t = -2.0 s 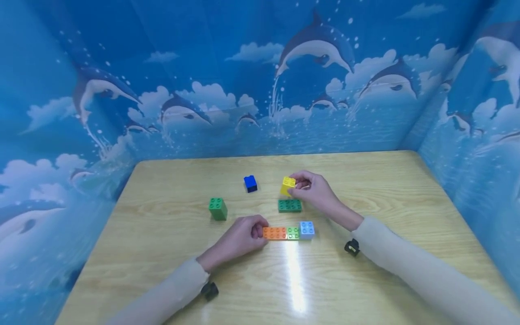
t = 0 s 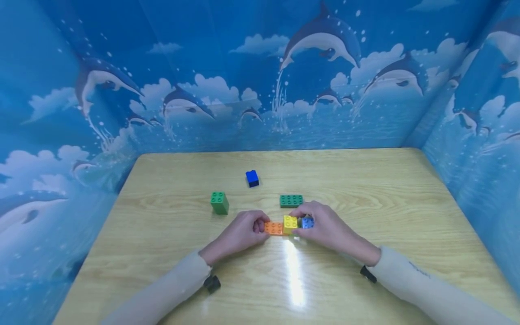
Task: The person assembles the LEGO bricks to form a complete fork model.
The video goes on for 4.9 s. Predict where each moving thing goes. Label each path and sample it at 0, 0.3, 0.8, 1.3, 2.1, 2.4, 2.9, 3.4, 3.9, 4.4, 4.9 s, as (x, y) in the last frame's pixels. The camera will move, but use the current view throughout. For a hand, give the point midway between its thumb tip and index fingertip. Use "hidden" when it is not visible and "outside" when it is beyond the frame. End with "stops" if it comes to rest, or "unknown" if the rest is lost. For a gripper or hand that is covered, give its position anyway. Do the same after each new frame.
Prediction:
left hand: (269, 230) (270, 231) (269, 231) (270, 232) (263, 205) (255, 191) (250, 180) (250, 173) (251, 175) (255, 179) (258, 183)

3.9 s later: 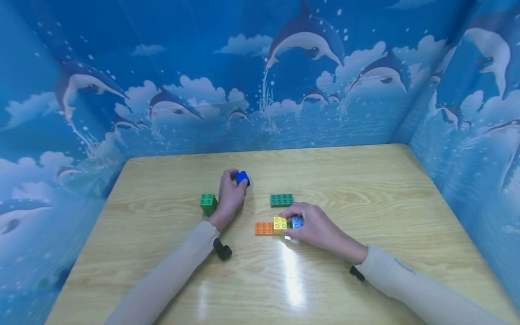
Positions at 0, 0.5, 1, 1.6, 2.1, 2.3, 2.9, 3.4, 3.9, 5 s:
dark blue square brick: (242, 179) (247, 181) (250, 184) (254, 194) (258, 204) (258, 207) (258, 215) (259, 220) (259, 223) (261, 225)
left hand: (240, 175) (245, 179) (248, 184) (252, 193) (255, 203) (256, 207) (256, 215) (258, 221) (258, 226) (260, 228)

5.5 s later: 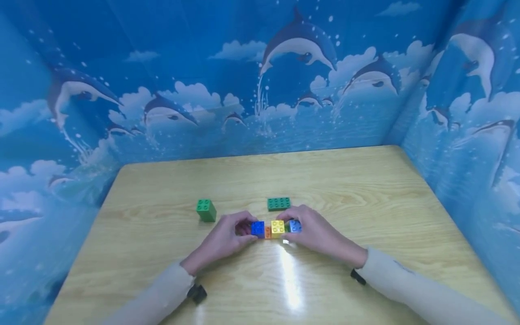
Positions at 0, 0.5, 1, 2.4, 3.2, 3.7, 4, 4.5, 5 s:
yellow square brick: (278, 228) (277, 229) (278, 230) (278, 224) (281, 209) (280, 200) stops
dark blue square brick: (258, 228) (257, 229) (257, 229) (258, 224) (261, 209) (261, 200) (260, 197) stops
orange and lime strip with light blue brick: (277, 232) (277, 233) (277, 234) (278, 229) (280, 214) (279, 204) stops
left hand: (257, 233) (256, 230) (257, 233) (258, 228) (261, 213) (261, 203) (260, 199) (261, 199) (271, 199)
right hand: (280, 229) (296, 231) (296, 233) (294, 231) (296, 214) (295, 204) (294, 200) (294, 200) (288, 200)

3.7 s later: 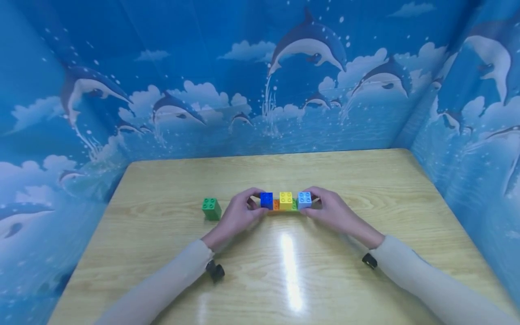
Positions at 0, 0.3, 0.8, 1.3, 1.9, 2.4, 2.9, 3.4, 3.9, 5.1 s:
left hand: (266, 203) (266, 200) (267, 199) (277, 200) (281, 193) (283, 195) (283, 195) (284, 197) (282, 198) (248, 215)
right hand: (301, 205) (300, 202) (299, 201) (294, 201) (287, 195) stops

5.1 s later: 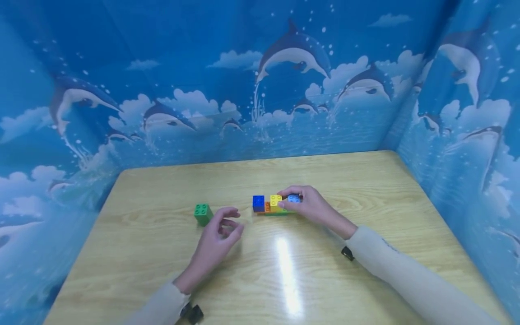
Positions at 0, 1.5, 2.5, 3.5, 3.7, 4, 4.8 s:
tall green brick: (203, 214) (203, 214) (207, 216) (222, 223) (228, 225) (238, 228) (261, 231)
left hand: (239, 219) (198, 212) (205, 217) (221, 225) (226, 226) (236, 229) (260, 233)

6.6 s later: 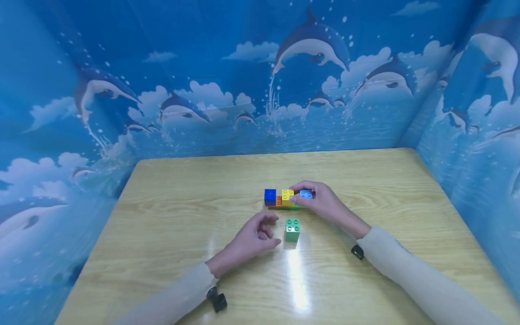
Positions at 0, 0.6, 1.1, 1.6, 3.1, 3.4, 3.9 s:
yellow square brick: (288, 197) (288, 197) (288, 197) (288, 198) (292, 196) (293, 199) (294, 207)
orange and lime strip with light blue brick: (288, 201) (287, 201) (288, 202) (288, 203) (291, 202) (293, 205) (294, 212)
dark green flat plate: (288, 209) (287, 208) (287, 208) (288, 209) (292, 210) (293, 214) (294, 222)
left hand: (278, 231) (264, 204) (275, 199) (280, 204) (281, 203) (280, 206) (280, 214)
right hand: (289, 194) (292, 193) (296, 202) (294, 203) (301, 203) (303, 206) (305, 213)

